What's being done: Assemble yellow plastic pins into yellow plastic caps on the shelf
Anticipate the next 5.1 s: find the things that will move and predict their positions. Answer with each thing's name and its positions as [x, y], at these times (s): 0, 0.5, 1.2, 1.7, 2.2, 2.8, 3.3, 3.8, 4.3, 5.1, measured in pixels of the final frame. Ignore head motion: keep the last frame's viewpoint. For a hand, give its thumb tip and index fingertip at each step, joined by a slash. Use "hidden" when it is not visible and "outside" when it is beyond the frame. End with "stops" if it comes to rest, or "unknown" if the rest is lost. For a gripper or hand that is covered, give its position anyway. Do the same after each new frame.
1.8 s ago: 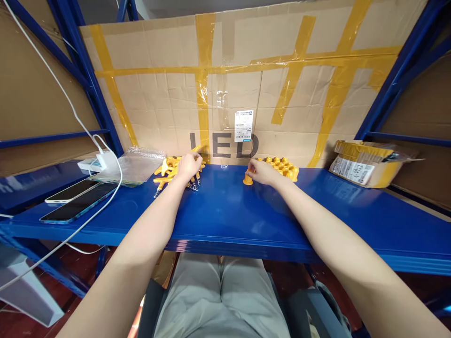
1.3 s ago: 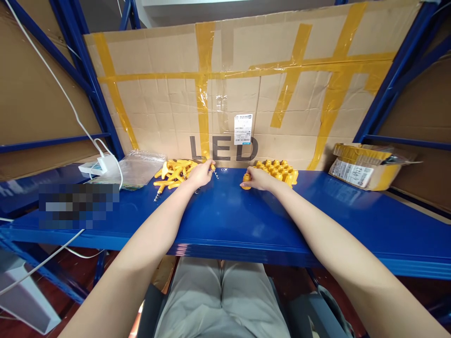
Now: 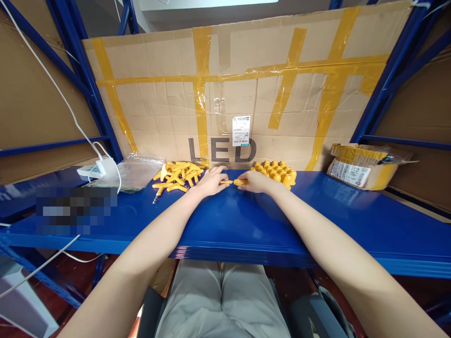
left hand: [228, 184]/[227, 183] [222, 185]/[225, 178] [222, 190]/[219, 189] [223, 189]/[219, 186] [216, 191]/[219, 187] [215, 190]/[216, 187] [217, 190]/[218, 187] [217, 189]/[218, 186] [217, 190]/[218, 187] [222, 190]/[217, 186]
right hand: [238, 187]/[238, 185] [237, 187]/[234, 184] [235, 190]/[230, 186] [234, 191]/[229, 183] [241, 191]/[239, 179] [238, 183]/[240, 183] [240, 188]/[241, 182] [239, 172]/[245, 191] [237, 177]/[243, 190] [238, 172]/[244, 191]

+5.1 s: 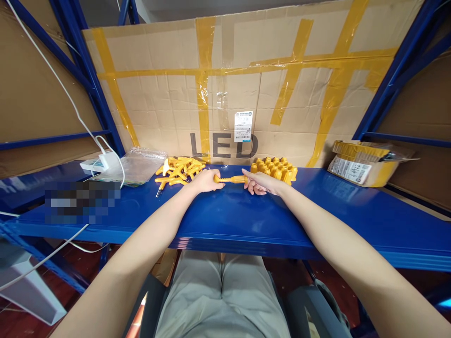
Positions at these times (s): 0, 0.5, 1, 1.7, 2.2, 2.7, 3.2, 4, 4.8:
right hand: [240, 167]/[245, 186] [239, 181]/[242, 181] [239, 181]/[243, 182] [239, 174]/[245, 186] [241, 170]/[246, 186] [239, 182]/[243, 180] [239, 181]/[243, 181] [240, 173]/[245, 187] [241, 169]/[246, 184]

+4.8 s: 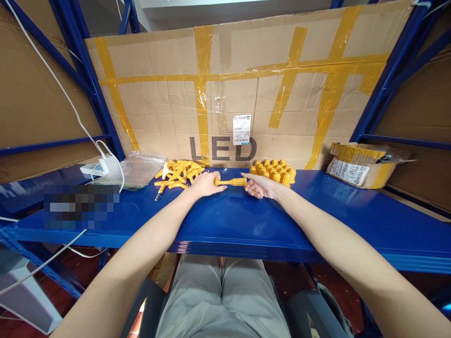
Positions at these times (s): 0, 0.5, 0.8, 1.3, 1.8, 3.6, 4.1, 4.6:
yellow T-handled pin with metal spiral: [222, 182] [222, 182] [222, 181] [223, 175] [237, 171] [244, 168] stops
yellow flared plastic cap: [239, 182] [239, 181] [239, 181] [240, 170] hidden hidden hidden hidden
left hand: [226, 187]/[218, 182] [226, 187]/[219, 182] [227, 187]/[219, 181] [226, 185]/[223, 166] [222, 184]/[221, 176] unknown
right hand: [240, 172]/[245, 187] [241, 172]/[246, 186] [241, 172]/[244, 187] [243, 167]/[240, 171] [238, 183]/[234, 184] [247, 175]/[242, 176] [248, 174]/[243, 175] [249, 173]/[244, 167]

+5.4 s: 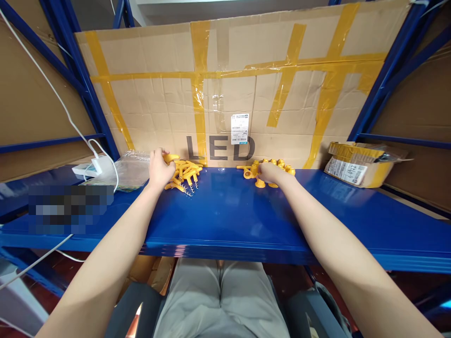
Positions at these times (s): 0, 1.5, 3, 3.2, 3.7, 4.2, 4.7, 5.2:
yellow T-handled pin with metal spiral: [171, 158] [212, 178] [216, 180] stops
yellow flared plastic cap: [260, 182] [241, 182] [234, 179] stops
left hand: [171, 163]/[170, 152] [212, 172]/[210, 179] [213, 185]/[213, 183] stops
right hand: [257, 178]/[257, 176] [246, 182]/[240, 180] [234, 185]/[233, 175] [235, 186]/[238, 179] [237, 169]/[243, 188] [236, 177]/[241, 186] [237, 180]/[239, 179] [237, 172]/[244, 184]

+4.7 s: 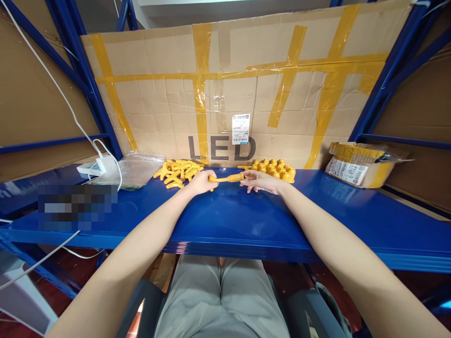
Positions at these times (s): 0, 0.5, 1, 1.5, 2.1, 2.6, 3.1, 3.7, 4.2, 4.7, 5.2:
right hand: [238, 180]/[240, 179] [238, 172]/[244, 184] [238, 171]/[241, 183] [237, 173]/[242, 184] [237, 180]/[237, 184] [237, 174]/[238, 189] [236, 185]/[237, 181] [235, 185]/[237, 185] [235, 182]/[236, 185] [235, 182]/[236, 185] [235, 187]/[234, 181]

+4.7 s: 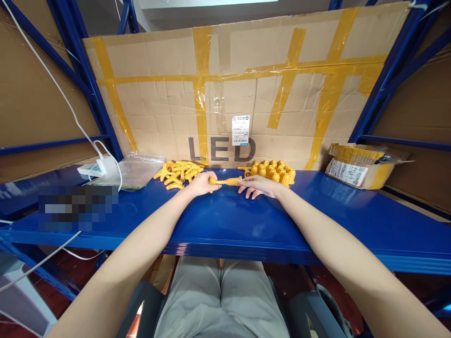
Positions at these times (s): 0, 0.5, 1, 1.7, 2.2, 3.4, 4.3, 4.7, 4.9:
yellow T-handled pin with metal spiral: [218, 181] [217, 182] [230, 176] [238, 166] stops
yellow flared plastic cap: [235, 181] [234, 182] [244, 168] [238, 174] stops
yellow T-handled pin with metal spiral: hidden hidden hidden hidden hidden [190, 178] [194, 169] [210, 169] [219, 175]
left hand: [221, 186]/[215, 183] [220, 187]/[216, 184] [220, 180]/[215, 161] [218, 182]/[218, 170] [218, 183]/[219, 179] [196, 183]/[195, 175] [192, 166]/[191, 158] [208, 168]/[211, 171] [216, 175]/[218, 178]
right hand: [235, 183]/[236, 186] [235, 188]/[234, 182] [244, 169]/[246, 163] [243, 180]/[233, 175] [260, 172]/[253, 163] [251, 182]/[244, 177] [249, 183]/[244, 174] [243, 185]/[245, 180] [245, 184]/[241, 178]

